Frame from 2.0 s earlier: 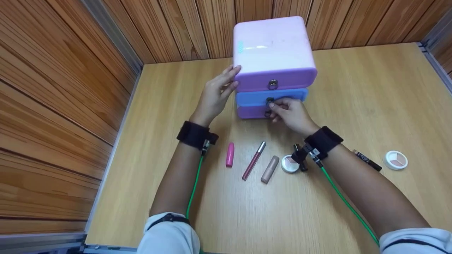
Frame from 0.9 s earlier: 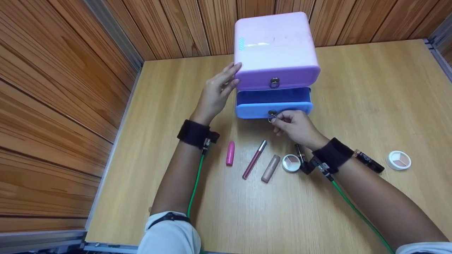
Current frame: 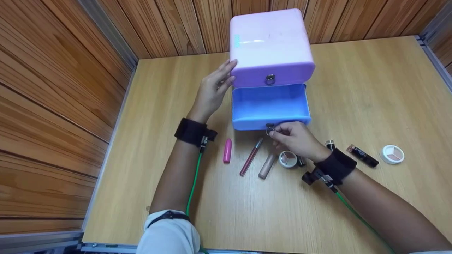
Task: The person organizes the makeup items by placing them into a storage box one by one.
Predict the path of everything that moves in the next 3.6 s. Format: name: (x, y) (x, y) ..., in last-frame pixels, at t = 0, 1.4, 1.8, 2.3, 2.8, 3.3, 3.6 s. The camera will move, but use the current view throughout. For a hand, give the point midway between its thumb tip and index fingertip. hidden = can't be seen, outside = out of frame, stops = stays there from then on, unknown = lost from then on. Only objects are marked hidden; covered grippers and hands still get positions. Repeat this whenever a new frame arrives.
black lipstick with reddish clear tip: (363, 156) (363, 156) (363, 156) (363, 156) (360, 153) (359, 151) (362, 141)
left hand: (239, 69) (235, 76) (234, 79) (237, 84) stops
right hand: (273, 137) (325, 135) (353, 134) (367, 147) (368, 153) (361, 156) (364, 146)

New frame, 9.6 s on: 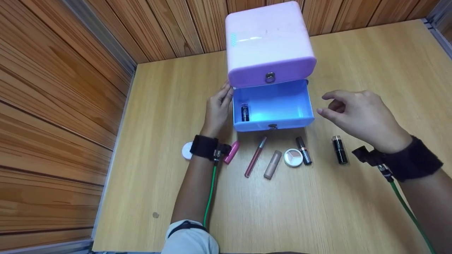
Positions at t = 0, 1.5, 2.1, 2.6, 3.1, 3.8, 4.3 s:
black lipstick with silver clear tip: (340, 150) (339, 150) (339, 149) (341, 139) (339, 126) (311, 109) (285, 101)
right hand: (324, 106) (341, 142) (337, 141) (339, 131) (337, 116) (309, 99) (283, 92)

